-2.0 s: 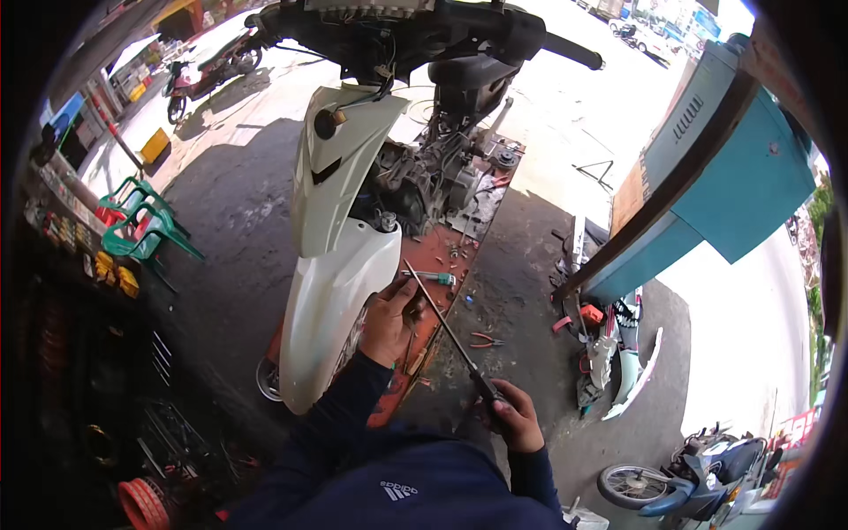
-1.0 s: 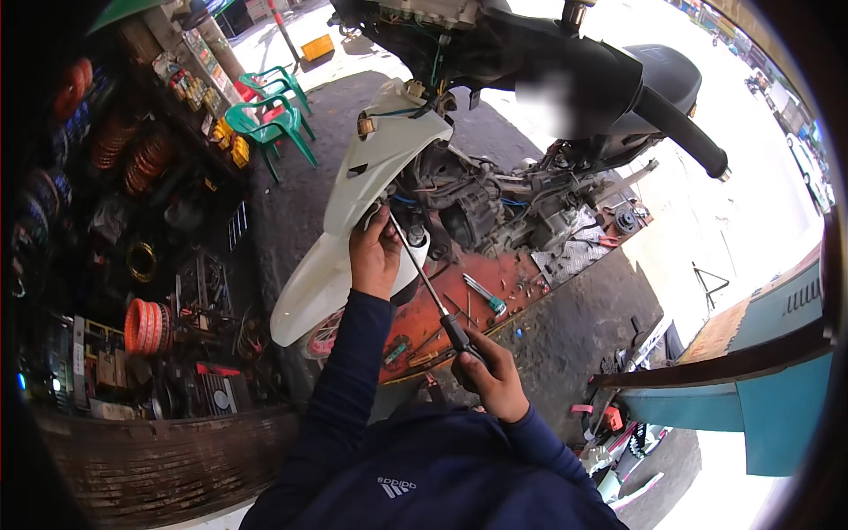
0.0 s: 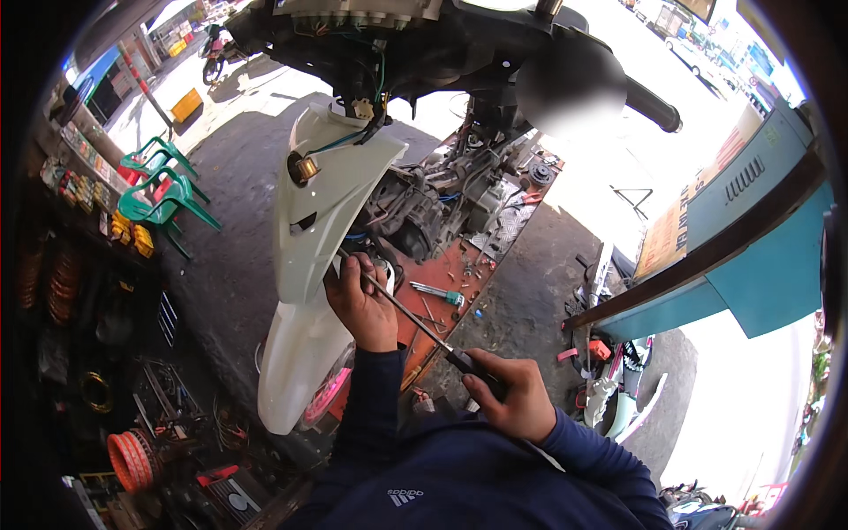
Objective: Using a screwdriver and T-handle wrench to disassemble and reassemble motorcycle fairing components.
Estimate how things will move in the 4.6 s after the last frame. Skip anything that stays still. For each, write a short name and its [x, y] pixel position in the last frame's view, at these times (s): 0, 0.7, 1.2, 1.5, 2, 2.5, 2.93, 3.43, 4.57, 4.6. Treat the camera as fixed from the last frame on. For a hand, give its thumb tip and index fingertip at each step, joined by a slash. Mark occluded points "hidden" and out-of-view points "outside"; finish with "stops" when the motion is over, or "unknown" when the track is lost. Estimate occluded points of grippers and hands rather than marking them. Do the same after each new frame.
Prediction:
long black-handled screwdriver: [432, 335] [424, 335] [417, 332] [421, 335] [423, 335] [412, 360] [429, 329] stops
left hand: [351, 257]/[346, 254] [356, 257]/[359, 261] [356, 252]/[345, 235] [359, 249]/[348, 230] [362, 262]/[340, 233] [364, 281]/[377, 269] [358, 271]/[366, 264] [359, 270]/[368, 267] stops
right hand: [473, 383]/[471, 354] [466, 396]/[472, 363] [479, 383]/[451, 378] [477, 386]/[454, 381] [476, 398]/[476, 365] [446, 347]/[436, 342] [446, 332]/[435, 349] [445, 329]/[441, 349] [442, 332]/[434, 353] [442, 332]/[434, 353]

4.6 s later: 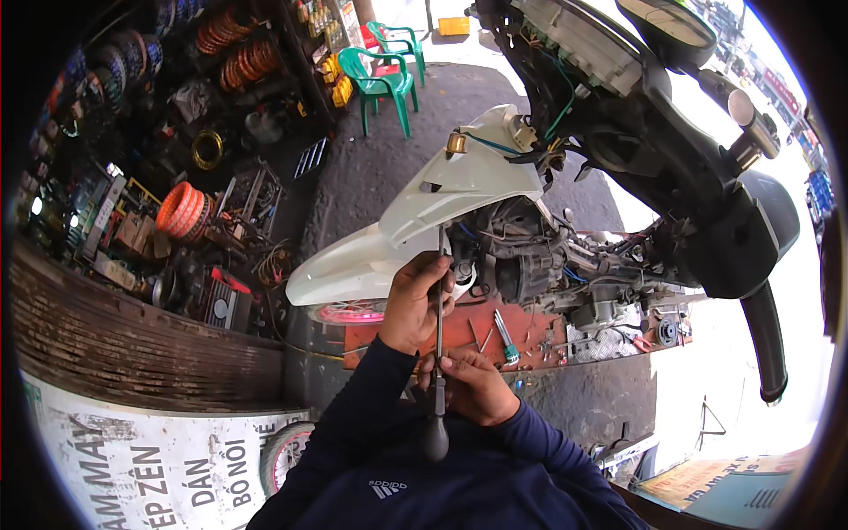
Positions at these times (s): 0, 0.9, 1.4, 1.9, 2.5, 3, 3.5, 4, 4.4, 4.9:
long black-handled screwdriver: [440, 344] [429, 342] [433, 345] [445, 344] [494, 430] [443, 471] [461, 436] [389, 369] [397, 370] [397, 370]
left hand: [444, 259]/[447, 264] [433, 252]/[453, 256] [435, 248]/[453, 248] [432, 225]/[449, 231] [448, 346]/[463, 346] [443, 366]/[448, 362] [437, 406]/[440, 405] [388, 368]/[390, 360] [411, 417]/[411, 410] [384, 252]/[370, 210]
right hand: [447, 357]/[426, 364] [433, 342]/[421, 339] [441, 335]/[427, 333] [449, 335]/[446, 337] [503, 426]/[494, 431] [445, 474]/[439, 478] [460, 437]/[456, 438] [449, 389]/[447, 388] [462, 429]/[458, 429] [545, 275]/[553, 248]

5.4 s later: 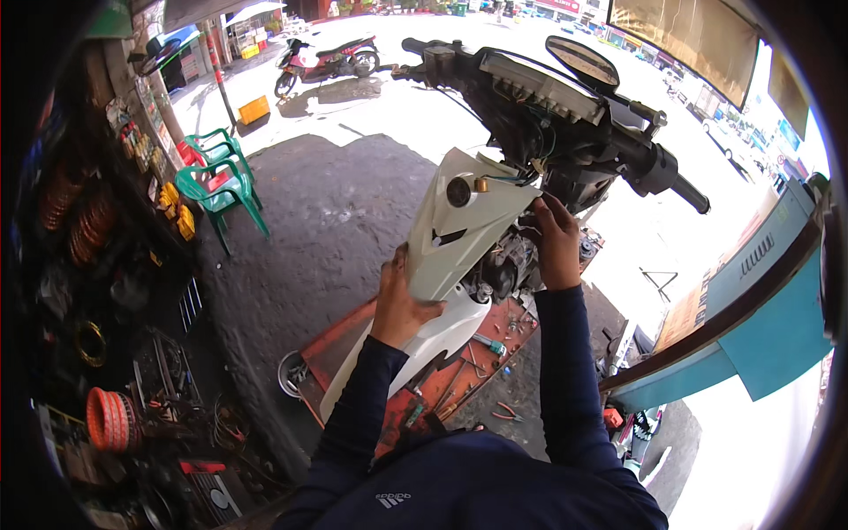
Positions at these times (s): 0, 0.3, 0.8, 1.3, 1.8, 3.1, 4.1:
white front fairing panel: [464, 223] [412, 274] [561, 399] [605, 442] [598, 423] hidden hidden
left hand: [444, 307]/[408, 245] [388, 361]/[348, 305] [495, 431]/[518, 389] [576, 439]/[588, 416] [430, 521]/[418, 519] [381, 476]/[359, 474] [327, 413]/[316, 405]
right hand: [542, 200]/[532, 192] [499, 272]/[491, 252] [594, 406]/[591, 397] [617, 463]/[612, 462] [594, 438]/[592, 436] [547, 477]/[546, 479] [414, 440]/[410, 437]

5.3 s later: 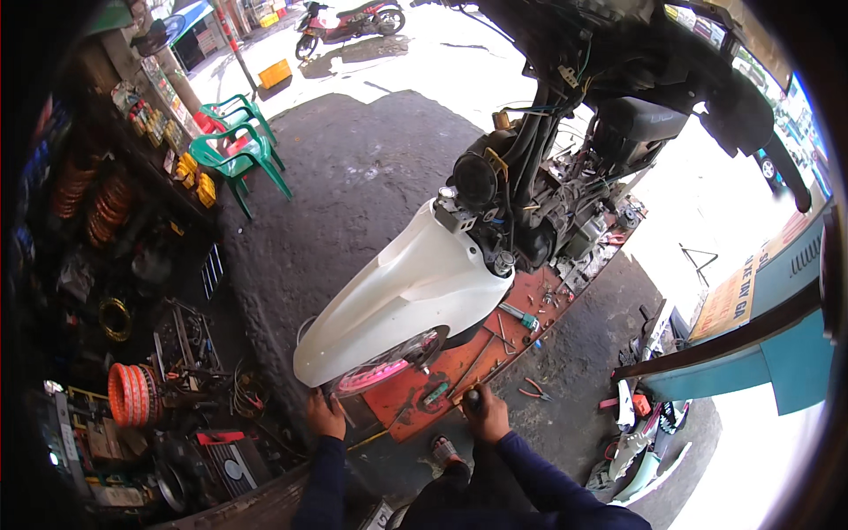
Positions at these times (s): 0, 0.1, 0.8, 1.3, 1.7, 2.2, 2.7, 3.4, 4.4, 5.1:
long black-handled screwdriver: [472, 399] [509, 380] [557, 180] [559, 187] [557, 190] [559, 184] [570, 195] [557, 187] [546, 187] [547, 191]
left hand: [334, 392]/[319, 385] [339, 396]/[320, 386] [481, 269]/[467, 250] [477, 258]/[466, 250] [478, 257]/[469, 256] [473, 305]/[442, 248] [468, 286]/[454, 257] [535, 216]/[530, 202] [524, 212]/[518, 201] [483, 261]/[475, 250]
right hand: [466, 406]/[476, 389] [502, 375]/[525, 354] [606, 134]/[631, 101] [613, 142]/[640, 115] [610, 145]/[635, 115] [587, 125]/[585, 134] [660, 158]/[608, 172] [601, 165]/[569, 152] [543, 197]/[545, 182] [537, 207]/[534, 185]

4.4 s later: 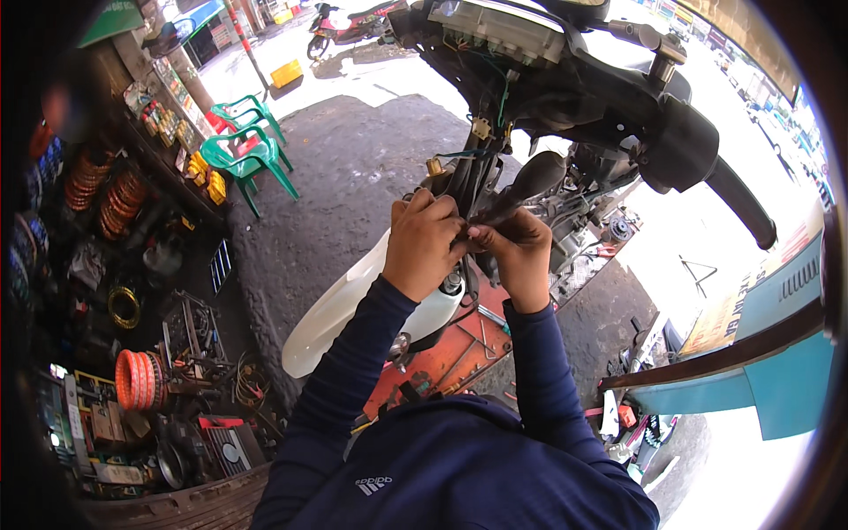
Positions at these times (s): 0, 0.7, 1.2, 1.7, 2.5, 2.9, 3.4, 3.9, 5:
long black-handled screwdriver: [485, 219] [483, 223] [484, 215] [521, 231] [508, 407] [519, 409] [445, 340] [373, 154] [424, 142]
left hand: [465, 241]/[459, 231] [431, 281]/[425, 271] [434, 280]/[426, 267] [434, 271]/[428, 266] [430, 399]/[428, 398] [393, 403]/[391, 403] [309, 344]/[290, 323] [334, 338]/[325, 316] [424, 229]/[435, 221]
right hand: [477, 229]/[481, 215] [470, 238]/[471, 218] [478, 227]/[478, 211] [525, 236]/[521, 216] [511, 397]/[511, 399] [515, 401]/[517, 402] [507, 360]/[495, 282] [355, 106]/[386, 98] [391, 111]/[419, 101]

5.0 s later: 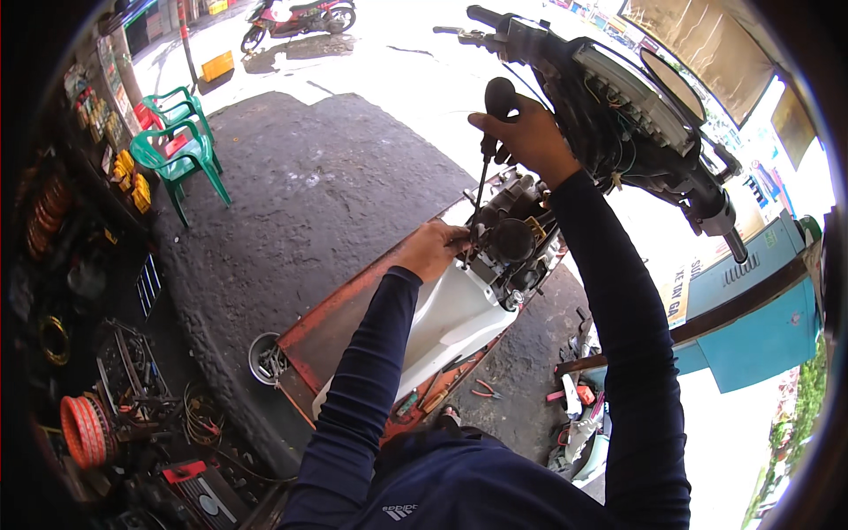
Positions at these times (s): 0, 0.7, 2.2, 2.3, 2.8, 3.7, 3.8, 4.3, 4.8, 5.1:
long black-handled screwdriver: [486, 159] [497, 162] [479, 173] [478, 173] [483, 171] [486, 156] [491, 151] [520, 411] [520, 434] [535, 429]
left hand: [464, 246]/[472, 238] [470, 249]/[479, 245] [485, 204]/[482, 198] [484, 201]/[482, 195] [476, 205]/[477, 200] [464, 256]/[455, 248] [467, 247]/[455, 245] [422, 421]/[425, 420] [404, 420]/[406, 419] [412, 453]/[413, 451]
right hand: [478, 123]/[495, 117] [507, 66]/[502, 89] [475, 173]/[479, 166] [474, 174]/[478, 170] [479, 173]/[483, 167] [480, 155]/[480, 144] [486, 142]/[480, 129] [538, 415]/[522, 408] [524, 435]/[522, 438] [539, 442]/[540, 441]

